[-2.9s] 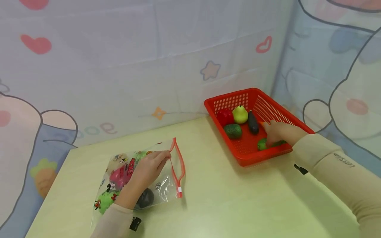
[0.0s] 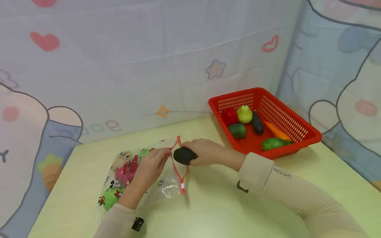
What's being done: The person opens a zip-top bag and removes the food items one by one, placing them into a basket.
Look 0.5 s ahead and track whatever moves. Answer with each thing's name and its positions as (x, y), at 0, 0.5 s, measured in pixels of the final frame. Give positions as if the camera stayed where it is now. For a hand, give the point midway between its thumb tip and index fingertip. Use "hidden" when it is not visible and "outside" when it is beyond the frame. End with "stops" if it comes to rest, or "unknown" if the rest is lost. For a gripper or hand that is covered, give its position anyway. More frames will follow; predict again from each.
dark, nearly black avocado: (185, 156) (243, 122)
right hand: (186, 153) (239, 121)

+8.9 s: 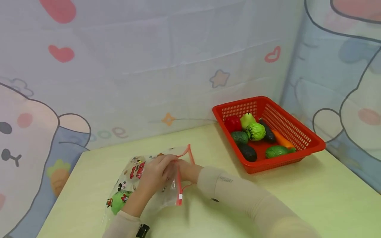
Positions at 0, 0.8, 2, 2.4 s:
red bell pepper: hidden (205, 160) (256, 140) (259, 148)

